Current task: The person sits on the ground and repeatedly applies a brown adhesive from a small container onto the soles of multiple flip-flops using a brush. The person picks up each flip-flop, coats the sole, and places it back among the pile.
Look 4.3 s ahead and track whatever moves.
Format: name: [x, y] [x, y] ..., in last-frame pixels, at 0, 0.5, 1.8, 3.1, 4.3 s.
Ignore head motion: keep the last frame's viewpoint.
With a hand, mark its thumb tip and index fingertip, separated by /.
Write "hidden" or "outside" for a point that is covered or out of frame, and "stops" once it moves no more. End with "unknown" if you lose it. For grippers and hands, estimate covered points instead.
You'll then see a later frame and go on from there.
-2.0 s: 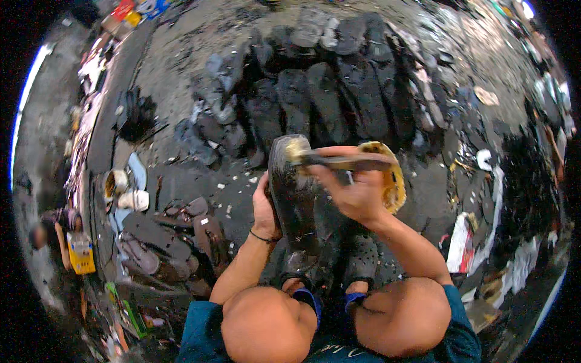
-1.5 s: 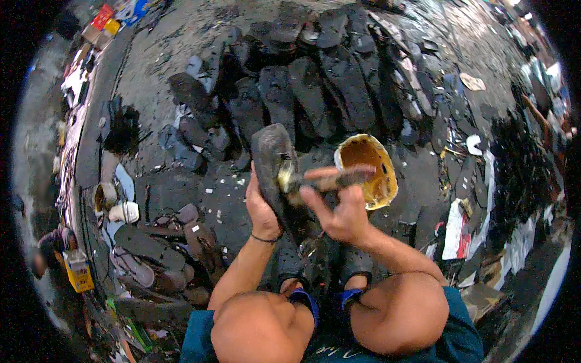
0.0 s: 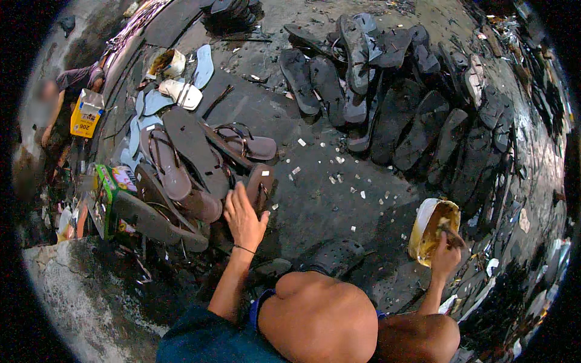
wooden-handled glue brush: [450, 234] [440, 265] [458, 216] [396, 219] [438, 258]
dark brown flip-flop: [259, 189] [350, 207] [390, 202] [358, 157] [346, 111]
left hand: [266, 212]/[239, 180] [335, 217]/[332, 184] [378, 184]/[395, 188] [339, 140]/[364, 147] [315, 201]/[315, 189]
right hand: [445, 233]/[451, 231] [428, 272]/[435, 269] [449, 212]/[451, 207] [381, 225]/[383, 217] [427, 263]/[435, 261]

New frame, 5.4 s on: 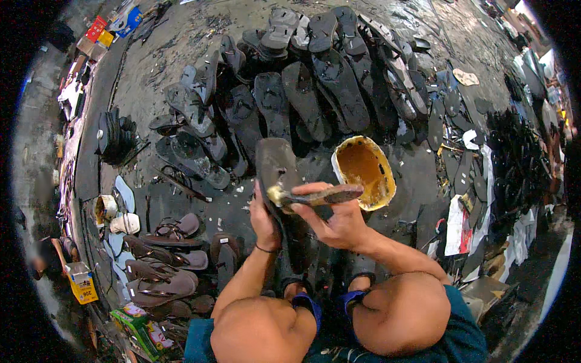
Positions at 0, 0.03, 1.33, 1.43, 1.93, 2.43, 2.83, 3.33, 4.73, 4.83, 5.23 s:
wooden-handled glue brush: [316, 195] [316, 185] [337, 152] [291, 188] [383, 158] [410, 189] [413, 207] [364, 188] [293, 196] [309, 173] [307, 190]
dark brown flip-flop: [281, 191] [287, 195] [249, 161] [260, 164] [217, 121] stops
dark brown flip-flop: [225, 259] [225, 259] [225, 259] [225, 259] [225, 259] [228, 237] [283, 214] [277, 214] [255, 180] [251, 170] [257, 162]
left hand: [258, 188]/[274, 178] [261, 188]/[274, 177] [234, 167]/[271, 157] [247, 168]/[272, 165] [199, 200]/[200, 192] [236, 259]/[224, 248] [279, 241]/[273, 231] [298, 224]/[286, 203] [236, 187]/[274, 181] [228, 168]/[265, 160] [231, 167]/[267, 160]
right hand: [300, 184]/[302, 175] [302, 173]/[304, 161] [308, 165]/[309, 156] [288, 195]/[287, 182] [368, 165]/[372, 156] [398, 193]/[405, 189] [401, 217]/[403, 212] [351, 198]/[351, 189] [289, 199]/[289, 187] [296, 188]/[299, 178] [297, 189]/[296, 178]

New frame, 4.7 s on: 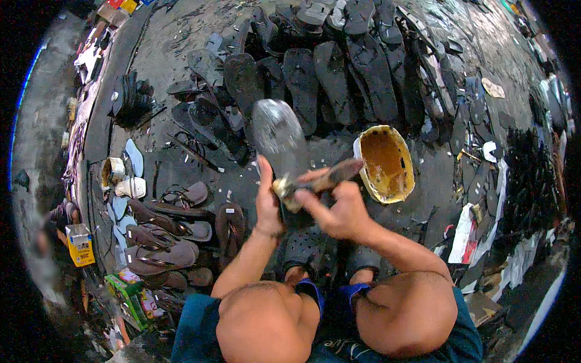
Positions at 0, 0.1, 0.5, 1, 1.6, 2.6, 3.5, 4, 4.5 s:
wooden-handled glue brush: [318, 181] [337, 160] [334, 177] [374, 154] [441, 161] [335, 173] [334, 177] [336, 176] [349, 160]
dark brown flip-flop: [282, 159] [280, 147] [286, 141] [260, 80] hidden [210, 74] stops
dark brown flip-flop: [231, 231] [231, 231] [231, 231] [234, 229] [236, 228] [308, 183] [288, 150] [290, 132] [308, 146]
left hand: [259, 164]/[299, 164] [254, 143]/[293, 140] [257, 142]/[296, 141] [239, 82]/[256, 65] [229, 250]/[226, 251] [282, 164]/[303, 159] [255, 144]/[297, 145] [260, 125]/[295, 126] [281, 138]/[295, 133]
right hand: [313, 183]/[315, 171] [323, 173]/[326, 164] [324, 175]/[325, 163] [354, 163]/[354, 152] [415, 166]/[422, 161] [324, 174]/[327, 159] [322, 177]/[326, 165] [325, 182]/[327, 168] [335, 167]/[336, 159]

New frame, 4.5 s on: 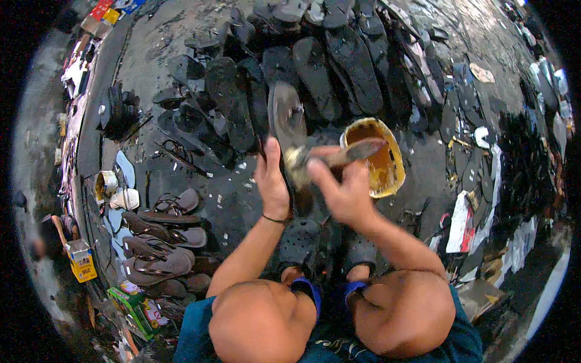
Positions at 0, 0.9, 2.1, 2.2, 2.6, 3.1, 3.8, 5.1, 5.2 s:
wooden-handled glue brush: [334, 156] [409, 162] [373, 146] [377, 142] [346, 137] [355, 137] [364, 139] [401, 157] [403, 152]
dark brown flip-flop: [290, 145] [263, 83] stops
dark brown flip-flop: [174, 234] [175, 247] [294, 170] [293, 170] [305, 183] [304, 171] [269, 135] [236, 32] [234, 27]
left hand: [263, 139]/[278, 133] [198, 264]/[185, 248] [324, 188]/[327, 159] [324, 179]/[325, 153] [277, 155]/[299, 147] [275, 156]/[292, 150] [251, 138]/[292, 137] [271, 181]/[265, 165] [272, 217]/[259, 199]
right hand: [320, 165]/[321, 157] [404, 162]/[408, 158] [355, 154]/[356, 142] [360, 149]/[363, 136] [324, 155]/[326, 141] [333, 146]/[334, 135] [330, 153]/[332, 148] [390, 161]/[394, 154] [400, 157]/[407, 151]

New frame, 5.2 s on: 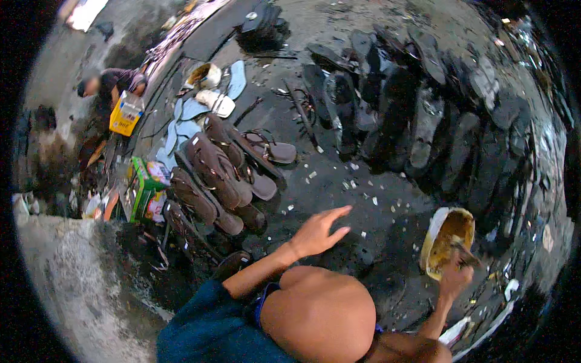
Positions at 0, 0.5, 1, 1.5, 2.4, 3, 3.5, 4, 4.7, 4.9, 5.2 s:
wooden-handled glue brush: [464, 252] [454, 273] [439, 289] [457, 275] [472, 231] [429, 228] [436, 232] [473, 252] [456, 267] [463, 280] [438, 288]
dark brown flip-flop: [218, 172] [211, 180] [371, 221] [391, 212] [398, 229] [400, 169] [411, 168] [455, 108] [453, 68] stops
dark brown flip-flop: [250, 177] [250, 177] [250, 177] [250, 177] [250, 177] [250, 177] [250, 177] [250, 177] [225, 161] [249, 166] [344, 213]
left hand: [343, 226]/[344, 204] [198, 190]/[191, 171] [324, 250]/[343, 239] [401, 233]/[408, 207] [396, 196]/[403, 196] [385, 160]/[414, 186] [400, 154]/[427, 179] [440, 92]/[463, 103] [266, 180]/[276, 168] [277, 178]/[288, 163] [316, 263]/[334, 244]
right hand: [460, 254]/[467, 253] [445, 273]/[451, 271] [430, 296]/[438, 294] [443, 271]/[447, 263] [447, 225]/[453, 218] [417, 224]/[425, 217] [426, 232]/[429, 222] [461, 245]/[463, 236] [453, 266]/[457, 264] [452, 278]/[456, 275] [432, 292]/[438, 293]

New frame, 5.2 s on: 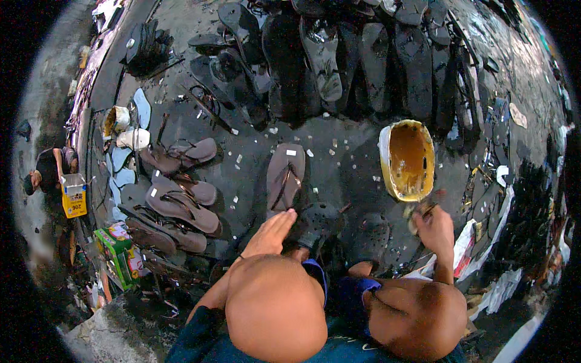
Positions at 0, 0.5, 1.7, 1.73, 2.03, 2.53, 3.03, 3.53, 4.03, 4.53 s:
wooden-handled glue brush: [424, 211] [388, 157] [362, 165] [359, 173] [363, 157] [378, 160] [437, 170] [432, 184] [422, 210] [398, 177]
dark brown flip-flop: [286, 177] [305, 159] [325, 141] [320, 133] [321, 113] [346, 115] [367, 35] outside outside hidden
dark brown flip-flop: [186, 155] [186, 155] [186, 155] [186, 155] [186, 155] [186, 155] [186, 155] [178, 151] [310, 184] [321, 182]
left hand: [290, 236]/[296, 210] [293, 142]/[301, 132] [297, 141]/[333, 152] [298, 125]/[334, 138] [304, 119]/[333, 128] [331, 113]/[358, 116] [350, 73]/[351, 64] [202, 153]/[197, 137] [288, 224]/[294, 200] [327, 206]/[333, 175]
right hand: [420, 216]/[426, 215] [361, 163]/[368, 148] [351, 169]/[353, 158] [339, 177]/[344, 164] [344, 162]/[345, 147] [358, 169]/[361, 154] [422, 174]/[425, 167] [423, 188]/[430, 186] [412, 215]/[421, 210] [380, 183]/[385, 172]

